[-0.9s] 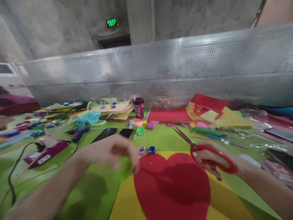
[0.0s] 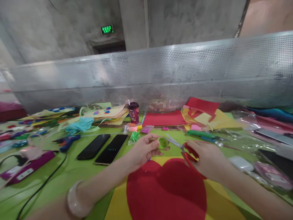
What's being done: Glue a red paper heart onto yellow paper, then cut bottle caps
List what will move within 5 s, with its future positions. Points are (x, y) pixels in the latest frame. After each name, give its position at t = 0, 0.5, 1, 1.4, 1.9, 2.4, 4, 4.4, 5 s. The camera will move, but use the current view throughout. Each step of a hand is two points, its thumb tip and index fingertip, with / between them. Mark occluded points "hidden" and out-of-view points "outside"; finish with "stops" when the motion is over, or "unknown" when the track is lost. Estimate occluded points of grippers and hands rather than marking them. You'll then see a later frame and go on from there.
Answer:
red-handled scissors: (185, 150) (184, 154) (183, 154) (184, 159) (192, 145) (186, 155) (180, 158) (182, 153) (176, 162)
green bottle cap: (163, 143) (158, 146) (158, 145) (156, 142) (159, 152) (144, 142) hidden (133, 154) (151, 151)
left hand: (161, 140)/(158, 139) (159, 146)/(152, 142) (157, 143)/(152, 142) (153, 141)/(152, 141) (156, 145)/(155, 148) (147, 137)/(149, 141) unknown
right hand: (187, 152)/(186, 151) (187, 157)/(186, 157) (185, 156)/(188, 161) (178, 165)/(193, 173) (181, 154)/(197, 162) (184, 160)/(193, 166) (181, 161)/(189, 166) (183, 155)/(184, 157) (181, 166)/(184, 169)

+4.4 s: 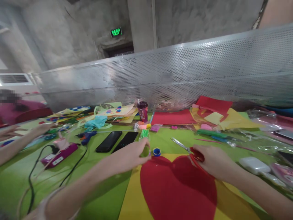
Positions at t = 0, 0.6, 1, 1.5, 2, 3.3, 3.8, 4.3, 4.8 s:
red-handled scissors: (191, 152) (186, 160) (187, 159) (189, 158) (193, 156) (194, 144) (194, 145) (193, 144) (183, 157)
green bottle cap: (146, 150) (162, 148) (161, 148) (162, 148) (161, 150) hidden (136, 151) (152, 146) (162, 156)
left hand: (157, 153)/(154, 146) (173, 153)/(160, 146) (176, 154)/(158, 146) stops
right hand: (193, 153)/(194, 156) (191, 164)/(194, 167) (193, 162)/(194, 165) unknown

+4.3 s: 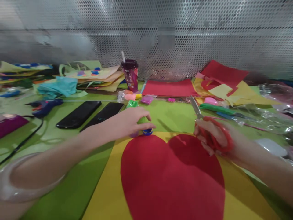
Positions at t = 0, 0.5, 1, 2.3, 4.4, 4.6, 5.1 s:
red-handled scissors: (203, 123) (191, 143) (210, 119) (188, 140) hidden (190, 141) (189, 140)
green bottle cap: (143, 122) (156, 135) (172, 152) (175, 151) stops
blue bottle cap: (147, 131) (147, 131) (147, 131) (154, 126) (159, 121) (158, 124) (159, 127)
left hand: (156, 125)/(149, 125) (154, 130)/(151, 124) (176, 159)/(188, 135) (164, 135)/(148, 126) (169, 133)/(153, 120) (169, 137)/(154, 122) (172, 139)/(153, 124)
right hand: (192, 121)/(199, 135) (187, 137)/(186, 156) (202, 114)/(198, 126) (194, 144)/(199, 147) unknown

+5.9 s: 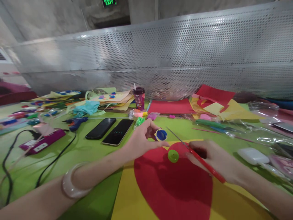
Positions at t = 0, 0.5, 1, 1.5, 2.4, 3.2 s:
red-handled scissors: (193, 152) (188, 148) (188, 151) (187, 151) (188, 147) (192, 149)
left hand: (169, 145)/(156, 133) (169, 144)/(157, 133) (169, 143)/(156, 132) (169, 138)/(154, 130) (165, 137)/(156, 129) (167, 140)/(159, 130)
right hand: (183, 156)/(195, 162) (189, 151)/(195, 158) (186, 155)/(189, 161) (179, 155)/(187, 164) (176, 151)/(192, 162) (185, 153)/(198, 159)

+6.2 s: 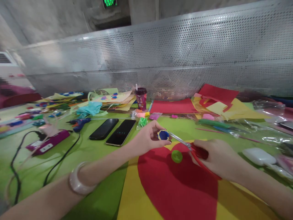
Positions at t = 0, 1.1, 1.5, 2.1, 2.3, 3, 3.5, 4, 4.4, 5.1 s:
red-handled scissors: (192, 148) (194, 152) (193, 151) (192, 150) (193, 149) (192, 146) (192, 146) (195, 151) (198, 151) (193, 146)
left hand: (170, 144)/(162, 132) (170, 143)/(163, 133) (169, 141)/(163, 133) (171, 146)/(164, 135) (171, 146)/(165, 135) (169, 139)/(168, 136) (169, 141)/(170, 134) stops
right hand: (192, 151)/(197, 156) (188, 156)/(190, 163) (184, 156)/(186, 164) (192, 155)/(199, 162) (192, 153)/(199, 160) (197, 150)/(198, 150) (197, 149)/(200, 152) (190, 154)/(196, 165) (196, 152)/(208, 159) (200, 151)/(202, 154)

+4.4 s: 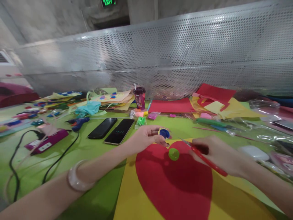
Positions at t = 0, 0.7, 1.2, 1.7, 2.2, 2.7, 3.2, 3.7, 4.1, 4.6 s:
red-handled scissors: (194, 149) (190, 144) (190, 144) (190, 147) (192, 149) (190, 159) (192, 143) (191, 142) (189, 145) (189, 146)
blue bottle cap: (164, 133) (164, 133) (165, 135) (163, 134) (163, 136) (160, 130) (159, 129) (160, 126) (162, 130) (163, 131)
left hand: (167, 138)/(169, 136) (167, 139)/(168, 134) (167, 140)/(170, 134) (167, 138)/(171, 135) (168, 148)/(170, 144) (164, 139)/(163, 129) (165, 139)/(160, 126) (162, 125)/(164, 120) (167, 134)/(162, 128) (168, 134)/(162, 128)
right hand: (192, 149)/(203, 156) (196, 148)/(198, 151) (196, 146)/(199, 152) (193, 150)/(198, 157) (185, 147)/(198, 157) (197, 159)/(201, 163) (194, 145)/(196, 149) (193, 146)/(195, 147) (193, 148)/(195, 150) (192, 148)/(195, 151)

